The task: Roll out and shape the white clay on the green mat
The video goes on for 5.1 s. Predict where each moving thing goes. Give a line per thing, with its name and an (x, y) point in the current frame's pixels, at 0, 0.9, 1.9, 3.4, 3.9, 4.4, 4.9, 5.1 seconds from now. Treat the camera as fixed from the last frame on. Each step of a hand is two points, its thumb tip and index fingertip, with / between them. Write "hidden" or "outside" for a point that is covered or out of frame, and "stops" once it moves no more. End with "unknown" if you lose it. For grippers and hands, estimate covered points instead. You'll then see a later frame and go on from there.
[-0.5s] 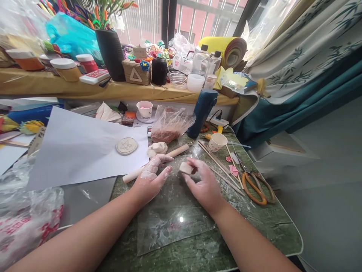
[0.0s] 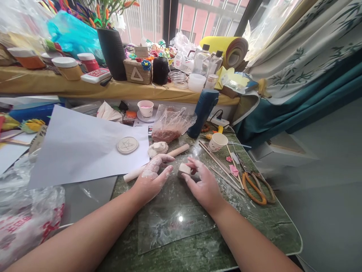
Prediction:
small white clay block: (186, 169) (186, 176) (182, 173) (182, 171) (179, 175) (181, 170) (180, 174) (182, 175)
left hand: (171, 167)/(173, 162) (178, 177)/(181, 168) (171, 168)/(173, 160) (177, 174)/(178, 165) (171, 166)/(173, 161) (171, 167)/(174, 163) (178, 179)/(181, 167) (178, 180)/(183, 169)
right hand: (188, 174)/(189, 160) (180, 182)/(184, 163) (182, 179)/(179, 164) (184, 178)/(189, 160) (179, 182)/(174, 169) (181, 178)/(179, 164) (182, 182)/(185, 160) (183, 184)/(185, 163)

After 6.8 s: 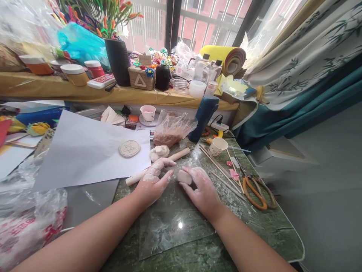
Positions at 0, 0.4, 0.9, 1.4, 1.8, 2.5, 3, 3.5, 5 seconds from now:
small white clay block: (184, 178) (182, 181) (181, 180) (180, 182) (185, 174) (178, 181) (183, 179) (182, 181) (187, 174)
left hand: (172, 172)/(175, 166) (172, 171)/(175, 166) (172, 172)/(175, 167) (179, 190)/(184, 176) (179, 188)/(186, 168) (171, 172)/(173, 165) (183, 185)/(184, 174) (172, 170)/(176, 168) (174, 179)/(179, 162)
right hand: (183, 183)/(181, 169) (180, 186)/(178, 171) (179, 187)/(177, 171) (193, 175)/(191, 165) (185, 183)/(185, 167) (180, 188)/(178, 172) (186, 187)/(188, 169) (180, 187)/(175, 176) (188, 181)/(188, 166)

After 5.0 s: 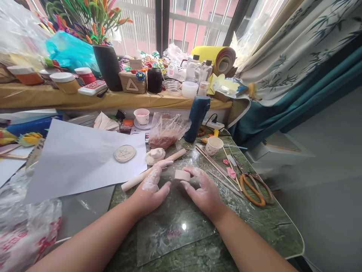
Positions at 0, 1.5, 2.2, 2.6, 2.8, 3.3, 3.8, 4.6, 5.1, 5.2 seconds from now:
small white clay block: (182, 175) (179, 177) (179, 177) (175, 182) (175, 182) (179, 180) (179, 179) (176, 181) (179, 181) (175, 185)
left hand: (170, 182)/(174, 164) (174, 183)/(178, 171) (168, 174)/(169, 166) (170, 176)/(171, 168) (176, 186)/(178, 174) (168, 177)/(171, 169) (174, 183)/(174, 170) (169, 180)/(170, 168) (163, 171)/(165, 166) (162, 170)/(164, 166)
right hand: (184, 183)/(183, 168) (179, 188)/(180, 169) (181, 186)/(175, 171) (177, 190)/(175, 171) (178, 189)/(176, 175) (179, 186)/(174, 173) (180, 187)/(179, 168) (181, 190)/(176, 176) (174, 192)/(173, 174) (171, 196)/(171, 171)

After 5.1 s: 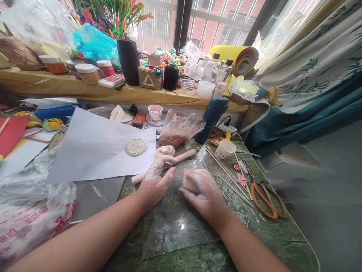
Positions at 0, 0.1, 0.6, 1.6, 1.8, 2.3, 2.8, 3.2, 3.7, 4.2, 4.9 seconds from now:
small white clay block: (189, 181) (184, 184) (217, 180) (184, 187) (185, 187) (180, 191) (184, 189) (185, 187) (181, 173) (176, 177) (188, 182)
left hand: (173, 168)/(176, 163) (173, 168)/(175, 163) (171, 165)/(173, 163) (174, 169)/(177, 167) (176, 171)/(178, 168) (177, 172)/(179, 169) (176, 171)/(178, 168) (184, 198)/(191, 181) (185, 179)/(184, 169) (178, 168)/(184, 165) (169, 161)/(175, 166)
right hand: (183, 191)/(184, 172) (179, 194)/(182, 170) (197, 188)/(205, 168) (187, 194)/(192, 171) (186, 197)/(186, 174) (189, 197)/(180, 183) (192, 195)/(195, 174) (202, 183)/(202, 171) (200, 186)/(197, 173) (198, 182)/(195, 172) (191, 188)/(189, 170)

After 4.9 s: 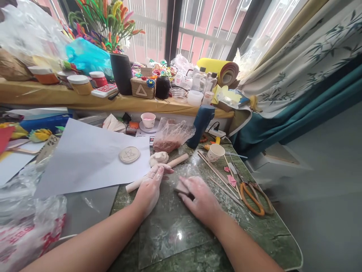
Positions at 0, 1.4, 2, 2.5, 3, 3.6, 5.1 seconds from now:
small white clay block: (183, 187) (189, 183) (179, 187) (183, 184) (192, 181) (182, 185) (190, 184)
left hand: (163, 166)/(170, 171) (174, 175)/(176, 174) (172, 172)/(173, 173) (173, 174)/(175, 175) (170, 173)/(172, 174) (170, 172)/(173, 175) (175, 178)/(177, 178)
right hand: (186, 192)/(183, 174) (189, 189)/(189, 180) (178, 195)/(178, 173) (182, 193)/(182, 177) (193, 189)/(193, 174) (184, 191)/(182, 178) (186, 189)/(187, 176)

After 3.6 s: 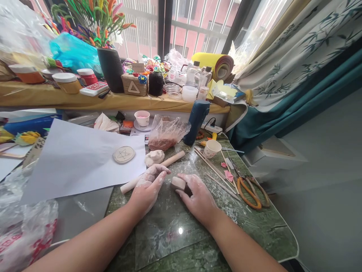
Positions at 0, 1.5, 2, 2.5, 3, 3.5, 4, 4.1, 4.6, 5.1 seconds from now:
small white clay block: (178, 184) (186, 182) (189, 177) (177, 184) (185, 177) (175, 184) (177, 186) (176, 185) (187, 178) (182, 183)
left hand: (165, 171)/(168, 173) (170, 176)/(173, 177) (169, 174)/(171, 176) (167, 173)/(169, 174) (171, 177)/(172, 173) (166, 171)/(169, 172) (173, 182)/(174, 172) (176, 190)/(178, 175) (172, 180)/(173, 172) (167, 174)/(169, 171)
right hand: (180, 190)/(177, 176) (182, 188)/(182, 174) (187, 186)/(191, 170) (179, 191)/(178, 174) (190, 188)/(188, 176) (178, 191)/(174, 179) (177, 193)/(178, 172) (178, 193)/(177, 176) (190, 187)/(190, 175) (181, 191)/(181, 177)

